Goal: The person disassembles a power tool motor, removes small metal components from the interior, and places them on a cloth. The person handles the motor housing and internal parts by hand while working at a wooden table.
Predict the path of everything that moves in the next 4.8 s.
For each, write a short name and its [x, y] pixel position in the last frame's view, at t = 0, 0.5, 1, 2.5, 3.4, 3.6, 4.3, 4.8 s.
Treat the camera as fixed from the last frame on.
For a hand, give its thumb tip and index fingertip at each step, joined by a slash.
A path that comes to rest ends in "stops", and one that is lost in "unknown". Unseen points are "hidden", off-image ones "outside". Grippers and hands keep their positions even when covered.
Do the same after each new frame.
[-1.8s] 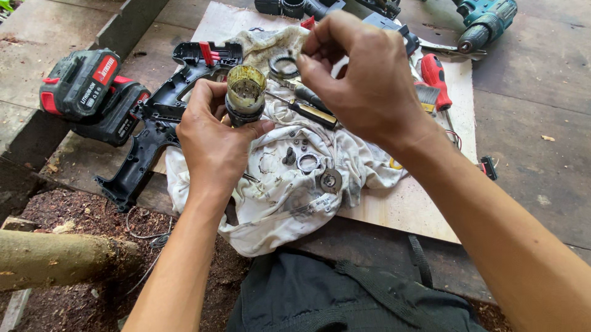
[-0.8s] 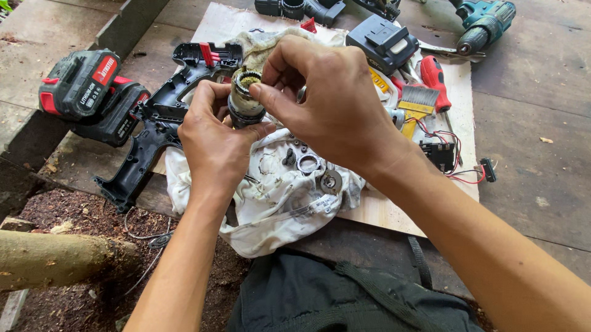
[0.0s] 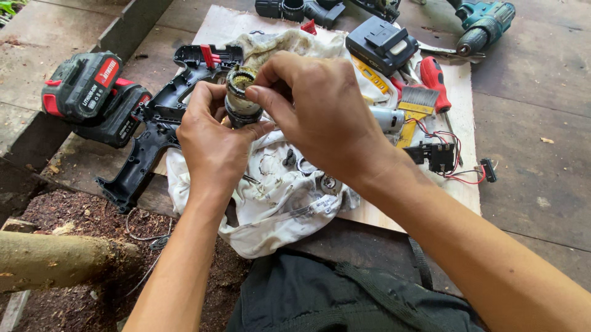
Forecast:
right hand: [252, 90]/[264, 86] [252, 95]/[266, 84] [253, 94]/[264, 85] [252, 98]/[250, 63] [260, 99]/[263, 80] [259, 98]/[261, 80] [283, 90]/[259, 90] [293, 75]/[274, 61]

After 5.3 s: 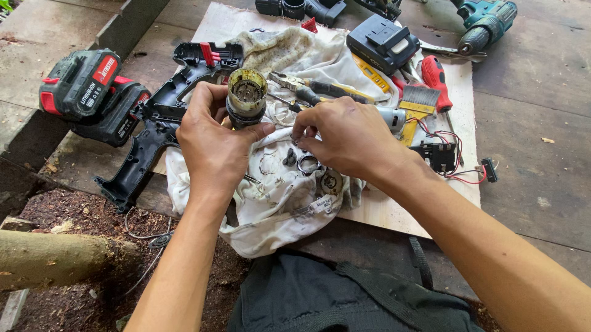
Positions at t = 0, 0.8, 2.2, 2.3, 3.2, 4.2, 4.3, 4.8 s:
greasy cylindrical gearbox housing: [247, 96] [247, 96] [249, 100] [250, 100] [247, 104] [249, 101] [248, 101] [251, 108]
right hand: [303, 142]/[300, 136] [311, 131]/[311, 125] [293, 94]/[302, 94] [287, 81]/[295, 79] [248, 84]/[244, 72] [261, 88]/[262, 78] [264, 89]/[263, 79] [261, 94]/[262, 83]

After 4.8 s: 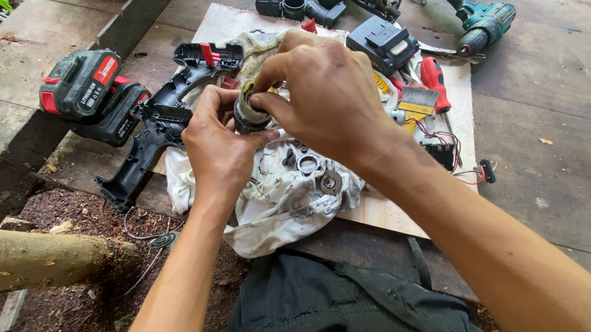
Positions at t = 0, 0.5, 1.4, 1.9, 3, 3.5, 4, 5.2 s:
greasy cylindrical gearbox housing: [251, 110] [251, 110] [252, 111] [247, 99] [249, 106] [250, 112] [249, 104] [240, 91]
left hand: [278, 130]/[245, 104] [281, 123]/[250, 103] [280, 129]/[246, 105] [273, 126]/[239, 104] [278, 129]/[246, 103] [282, 128]/[246, 103] [278, 127]/[244, 102] [269, 118]/[236, 96]
right hand: [262, 95]/[263, 85] [263, 93]/[267, 88] [267, 92]/[263, 82] [305, 142]/[306, 136] [260, 97]/[261, 87] [263, 98]/[258, 90] [265, 102]/[258, 94] [275, 74]/[270, 68]

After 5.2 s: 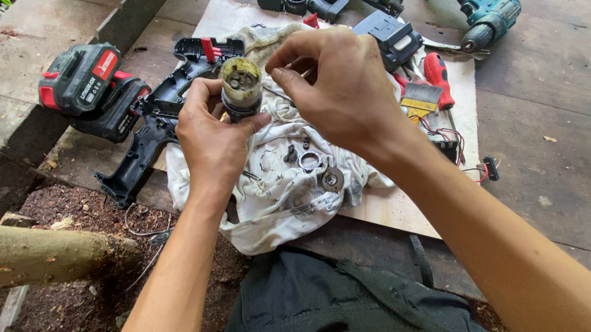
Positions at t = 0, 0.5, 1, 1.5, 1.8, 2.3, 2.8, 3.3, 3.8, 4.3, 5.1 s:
greasy cylindrical gearbox housing: [241, 88] [235, 73] [241, 81] [235, 79] [232, 83] [235, 86] [239, 90] [241, 91] [243, 93] [243, 91] [253, 98]
left hand: [270, 115]/[237, 93] [264, 85]/[230, 74] [267, 78]/[239, 87] [261, 86]/[233, 81] [262, 110]/[221, 79] [267, 113]/[227, 83] [267, 117]/[230, 86] [267, 118]/[232, 90] [269, 121]/[232, 90] [270, 119]/[232, 88] [277, 120]/[244, 91]
right hand: [276, 70]/[271, 64] [261, 55]/[264, 54] [261, 37]/[252, 31] [270, 54]/[261, 48] [296, 137]/[301, 133] [295, 153]/[303, 145] [298, 147]/[306, 144] [311, 129]/[314, 125] [305, 147]/[298, 138] [307, 129]/[308, 123] [263, 78]/[266, 56]

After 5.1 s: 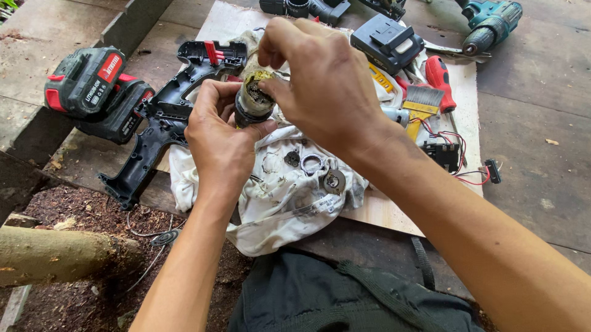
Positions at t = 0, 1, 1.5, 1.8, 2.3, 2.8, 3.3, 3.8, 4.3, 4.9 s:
right hand: [265, 78]/[269, 57] [261, 87]/[260, 72] [259, 85]/[254, 70] [263, 83]/[250, 68] [271, 84]/[266, 74] [264, 92]/[255, 72] [267, 78]/[262, 68] [271, 84]/[262, 74] [317, 136]/[311, 135] [292, 80]/[294, 75]

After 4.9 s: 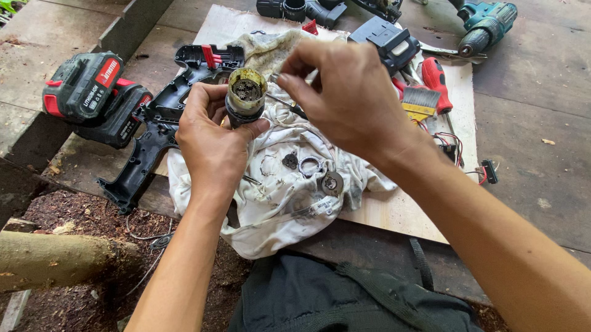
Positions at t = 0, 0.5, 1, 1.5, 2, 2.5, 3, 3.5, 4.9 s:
right hand: [286, 81]/[288, 76] [269, 85]/[268, 77] [263, 81]/[263, 70] [263, 78]/[266, 79] [269, 96]/[265, 81] [270, 97]/[256, 84] [305, 131]/[309, 124] [292, 148]/[298, 142] [259, 83]/[265, 75]

